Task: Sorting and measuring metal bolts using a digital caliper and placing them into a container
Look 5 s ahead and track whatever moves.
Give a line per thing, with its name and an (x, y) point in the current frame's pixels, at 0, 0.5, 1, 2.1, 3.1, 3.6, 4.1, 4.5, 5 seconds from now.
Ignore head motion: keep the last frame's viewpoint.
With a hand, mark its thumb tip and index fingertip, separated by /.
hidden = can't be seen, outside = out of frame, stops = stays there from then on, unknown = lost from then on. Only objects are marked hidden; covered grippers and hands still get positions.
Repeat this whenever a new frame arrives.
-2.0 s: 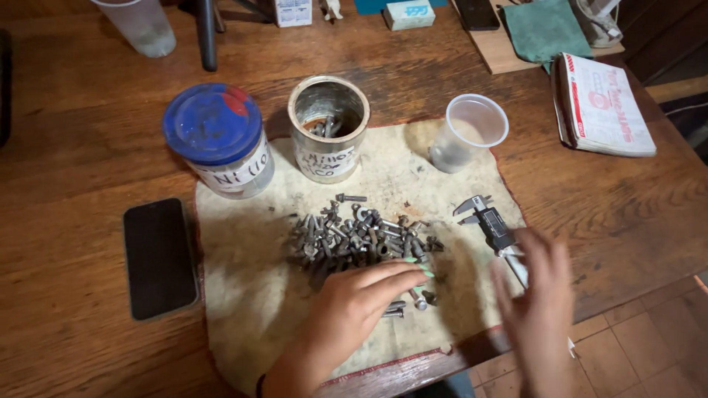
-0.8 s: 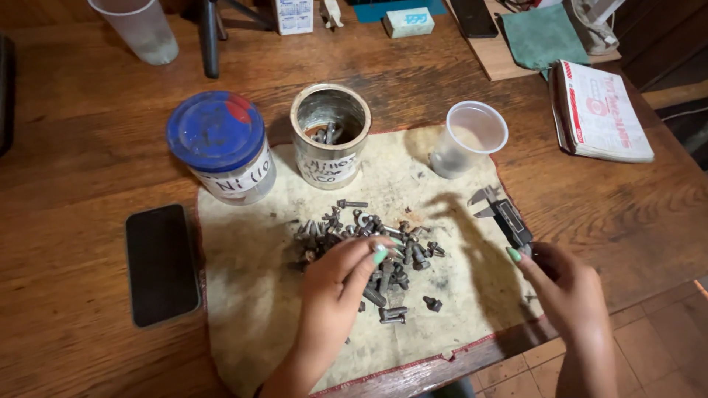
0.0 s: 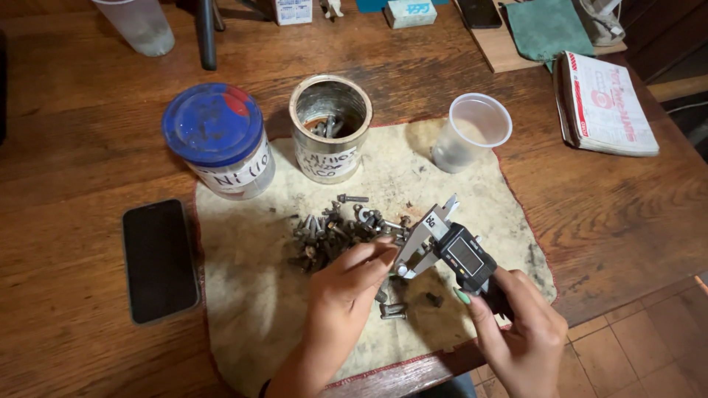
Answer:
digital caliper: (473, 265) (473, 265) (474, 265) (475, 267) (493, 259) (515, 243) (509, 246) stops
left hand: (393, 270)/(394, 256) (388, 271)/(392, 259) (388, 271)/(395, 257) (389, 272)/(399, 260) (383, 259)/(407, 256) (496, 113)/(499, 121) (393, 252)/(407, 242) (393, 247)/(414, 240) (396, 189)/(401, 179)
right hand: (468, 295)/(488, 276) (467, 291)/(485, 280) (465, 291)/(487, 280) (467, 293)/(491, 284) (487, 290)/(507, 274) (498, 267)/(535, 252) (495, 275)/(537, 249) (419, 267)/(430, 247) (481, 242)/(480, 226)

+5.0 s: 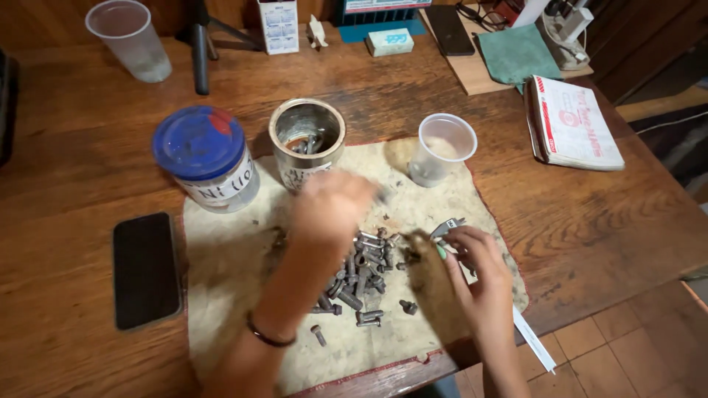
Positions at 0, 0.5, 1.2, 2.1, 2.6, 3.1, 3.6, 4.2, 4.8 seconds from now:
dark steel bolt: (379, 195) (299, 114) hidden hidden hidden hidden hidden hidden hidden
dark steel bolt: hidden (402, 261) (453, 295) (319, 128) hidden hidden hidden hidden hidden
dark steel bolt: hidden hidden hidden hidden (393, 237) (326, 114) hidden hidden hidden
flanged steel bolt: hidden hidden hidden hidden hidden hidden (342, 226) (365, 199) hidden
left hand: (370, 204)/(375, 195) (280, 128)/(292, 117) (376, 196)/(393, 197) (327, 133)/(323, 117) (334, 214)/(339, 202) (311, 229)/(319, 220) (302, 230)/(303, 222) (309, 237)/(309, 227) (290, 224)/(293, 214)
right hand: (448, 253)/(447, 238) (403, 271)/(395, 259) (454, 302)/(487, 268) (404, 284)/(391, 261) (405, 253)/(400, 236) (320, 127)/(318, 109) (346, 229)/(353, 224) (367, 184)/(366, 194) (321, 135)/(324, 116)

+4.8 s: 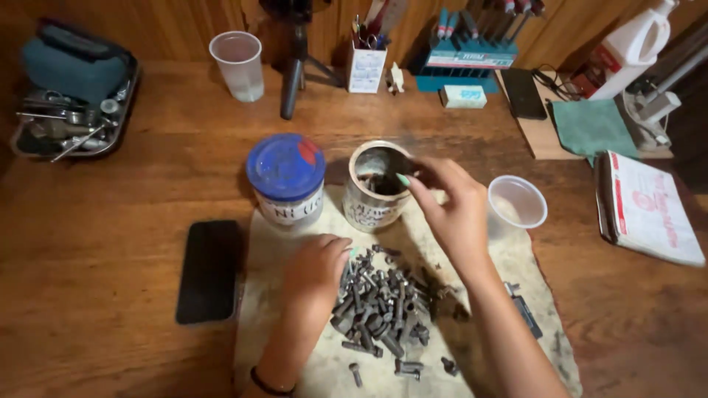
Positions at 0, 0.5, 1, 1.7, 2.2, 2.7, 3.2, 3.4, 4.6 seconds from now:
gray metal bolt: hidden hidden hidden hidden (393, 252) (426, 225) hidden hidden hidden
gray metal bolt: hidden hidden hidden (328, 242) (365, 252) (368, 253) (365, 242) (369, 255) hidden
left hand: (347, 253)/(351, 244) (331, 261)/(342, 255) (339, 268)/(350, 256) (339, 244)/(336, 230) (358, 249)/(369, 235) (362, 246)/(373, 241) (366, 244)/(369, 234) (368, 250)/(374, 252) (317, 262)/(318, 258)
right hand: (405, 181)/(412, 164) (373, 262)/(357, 253) (367, 272)/(365, 267) (369, 270)/(367, 267) (400, 243)/(391, 251) (435, 213)/(431, 206) (377, 242)/(366, 214) (372, 274)/(360, 236) (339, 262)/(331, 260)

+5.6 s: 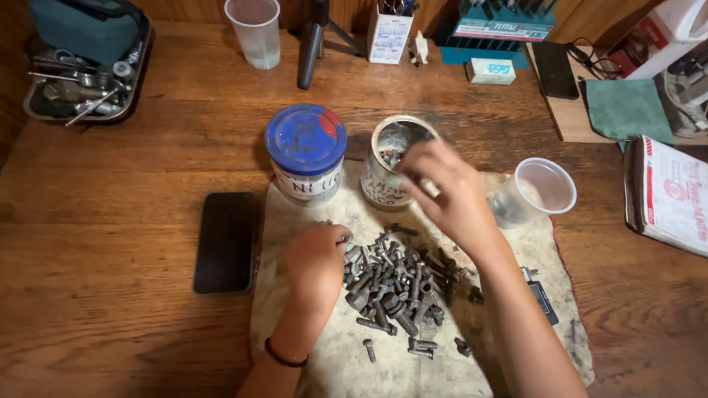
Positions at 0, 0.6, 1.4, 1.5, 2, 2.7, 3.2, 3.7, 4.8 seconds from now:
gray metal bolt: hidden hidden (378, 192) (392, 189) hidden hidden hidden hidden hidden
dark steel bolt: (343, 240) (356, 217) (361, 212) (361, 217) (425, 137) hidden hidden hidden hidden
dark steel bolt: hidden hidden hidden hidden hidden (397, 213) (408, 154) hidden hidden
silver hex bolt: hidden hidden hidden hidden hidden hidden hidden (340, 241) (362, 225)
left hand: (347, 243)/(347, 239) (355, 214)/(356, 208) (355, 212)/(355, 196) (357, 214)/(355, 199) (423, 146)/(430, 122) (341, 271)/(339, 255) (336, 282)/(333, 265) (327, 241)/(327, 226) (350, 252)/(331, 221)
right hand: (392, 181)/(394, 170) (355, 281)/(343, 287) (392, 188)/(381, 171) (399, 179)/(393, 165) (399, 245)/(385, 234) (378, 233)/(374, 223) (407, 156)/(417, 133) (345, 250)/(344, 243) (366, 229)/(357, 221)

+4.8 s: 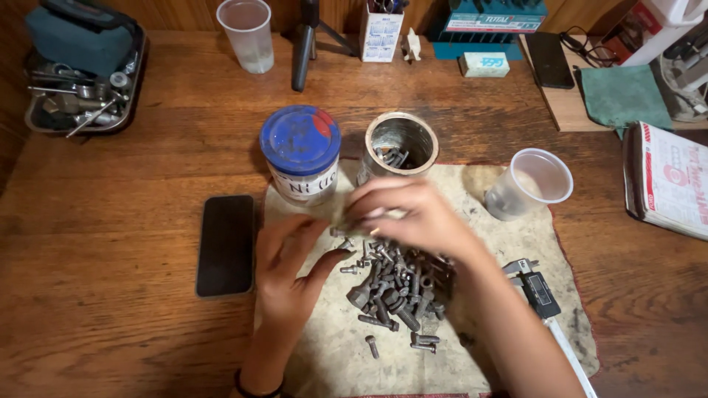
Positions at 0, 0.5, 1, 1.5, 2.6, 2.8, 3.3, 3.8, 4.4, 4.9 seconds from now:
digital caliper: (542, 302) (542, 302) (544, 302) (548, 301) (471, 306) stops
silver hex bolt: (354, 224) (407, 290) (405, 278) (397, 275) (415, 287) stops
left hand: (344, 251)/(324, 222) (414, 288)/(417, 275) (401, 277)/(410, 267) (402, 283)/(410, 270) (402, 289)/(406, 280) stops
right hand: (357, 228)/(348, 220) (418, 294)/(405, 282) (562, 342)/(576, 320) (557, 335)/(568, 316) (465, 341)/(480, 325) (464, 342)/(475, 322) (462, 338)/(476, 326) (467, 347)/(481, 324) (466, 342)/(481, 328) (463, 339)/(476, 330)

